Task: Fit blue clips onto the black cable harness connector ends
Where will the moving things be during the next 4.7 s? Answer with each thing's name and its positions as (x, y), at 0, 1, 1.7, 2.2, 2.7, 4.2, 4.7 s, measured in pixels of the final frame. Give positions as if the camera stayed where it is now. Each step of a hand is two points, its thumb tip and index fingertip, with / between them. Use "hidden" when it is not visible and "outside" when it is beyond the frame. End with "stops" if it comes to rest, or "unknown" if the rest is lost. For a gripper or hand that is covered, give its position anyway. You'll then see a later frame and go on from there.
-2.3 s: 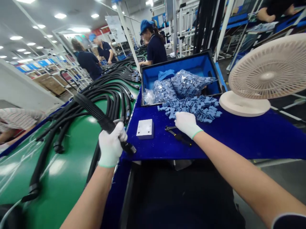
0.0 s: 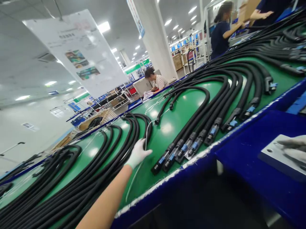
black corrugated cable harness: hidden hidden (161, 135) (158, 139) (163, 129) (235, 115) (231, 113)
left hand: (151, 152)/(145, 140) (158, 137)/(146, 132) (146, 158)/(141, 145) (138, 172)/(138, 157) (153, 152)/(151, 144) (303, 215)/(305, 215) unknown

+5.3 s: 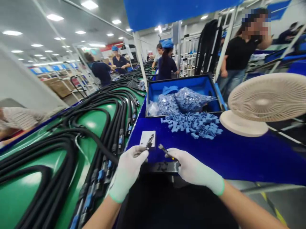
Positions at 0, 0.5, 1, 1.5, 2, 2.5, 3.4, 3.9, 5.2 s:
black corrugated cable harness: (98, 141) (93, 137) (98, 137) (106, 135) (112, 134) (113, 137) (110, 143) (109, 119) (120, 102)
yellow and black handled pliers: (167, 153) (157, 154) (160, 156) (164, 154) (174, 145) (190, 148) stops
left hand: (147, 150)/(146, 148) (146, 150)/(148, 145) (149, 149)/(151, 145) (156, 142)/(159, 141) (158, 136)/(160, 132) (160, 155)/(167, 148) (164, 160)/(162, 147) (132, 134)/(131, 131) (142, 122)/(140, 119)
right hand: (179, 163)/(165, 155) (167, 167)/(153, 163) (166, 168)/(163, 167) (171, 163)/(167, 158) (179, 155)/(176, 150) (167, 163)/(164, 143) (169, 167)/(165, 148) (174, 134)/(175, 131) (144, 136)/(147, 138)

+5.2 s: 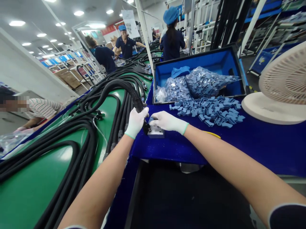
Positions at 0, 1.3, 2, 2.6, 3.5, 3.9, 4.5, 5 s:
black corrugated cable harness: (122, 85) (101, 134) (101, 134) hidden hidden hidden hidden hidden
black corrugated cable harness: hidden (60, 183) (45, 101) (112, 121) (113, 119) (111, 115) (116, 117) (119, 116)
yellow and black handled pliers: (208, 135) (208, 135) (208, 135) (208, 135) (173, 143) (168, 146) (171, 144) (172, 143)
small blue clip: (151, 119) (103, 180) hidden hidden hidden hidden hidden hidden
left hand: (149, 108)/(147, 106) outside (70, 109)/(63, 106) (162, 161)/(170, 160) (154, 141)/(154, 135) (154, 139)/(155, 134) (163, 131)/(165, 127) (164, 128)/(166, 125)
right hand: (152, 124)/(155, 126) (149, 130)/(149, 129) (126, 179)/(122, 153) (181, 167)/(176, 181) (183, 153)/(176, 153) (175, 156)/(169, 156) (177, 155)/(172, 148) (180, 149)/(179, 147)

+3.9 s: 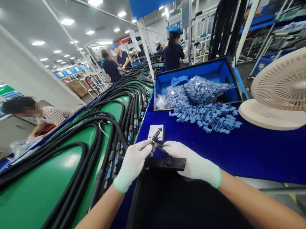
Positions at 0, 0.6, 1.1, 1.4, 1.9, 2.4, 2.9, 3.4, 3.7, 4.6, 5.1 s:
black corrugated cable harness: (114, 122) (119, 124) (122, 123) (122, 124) (127, 130) (122, 133) (122, 111) (127, 88) (130, 91) (107, 124) (108, 141)
yellow and black handled pliers: (166, 151) (169, 150) (171, 149) (188, 143) stops
small blue clip: hidden hidden hidden hidden hidden hidden hidden (174, 114) (165, 124) hidden hidden
left hand: (152, 144)/(154, 140) (160, 137)/(163, 133) (162, 134)/(164, 132) (159, 133)/(163, 130) (168, 151)/(174, 148) (171, 151)/(168, 139) (143, 128)/(142, 127) (149, 113)/(148, 113) (150, 116)/(149, 114) (105, 143)/(104, 139) outside/(68, 228)
right hand: (172, 161)/(166, 161) (174, 160)/(170, 153) (177, 154)/(177, 152) (177, 166)/(173, 147) (170, 160)/(169, 142) (175, 155)/(177, 143) (180, 123)/(180, 117) (181, 122)/(175, 117) (167, 129)/(163, 126) (151, 133)/(151, 132) (152, 134)/(151, 133)

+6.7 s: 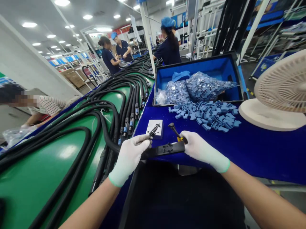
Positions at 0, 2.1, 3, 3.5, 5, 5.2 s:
black corrugated cable harness: (104, 127) (114, 123) (114, 128) (110, 127) (122, 81) (120, 81)
yellow and black handled pliers: (179, 135) hidden (183, 144) stops
left hand: (150, 140)/(151, 136) (163, 126)/(163, 123) (166, 145)/(172, 143) (165, 148)/(163, 137) (149, 110)/(147, 107) (149, 110)/(148, 107)

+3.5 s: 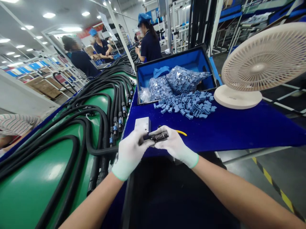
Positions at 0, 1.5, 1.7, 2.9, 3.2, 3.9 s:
black corrugated cable harness: (88, 134) (96, 85) (94, 85) (77, 151) (77, 151) hidden
black corrugated cable harness: hidden hidden hidden outside outside (81, 144)
yellow and black handled pliers: (180, 133) (180, 133) (180, 133) (180, 133) (180, 133) (165, 132)
small blue clip: hidden (136, 120) (133, 121) outside outside hidden
left hand: (152, 143)/(148, 134) (131, 110)/(130, 108) (132, 110)/(131, 107) outside unknown
right hand: (156, 147)/(156, 136) (136, 124)/(138, 125) (132, 127)/(138, 126) (120, 149)/(119, 145) (99, 210)/(94, 178) (170, 138)/(172, 138)

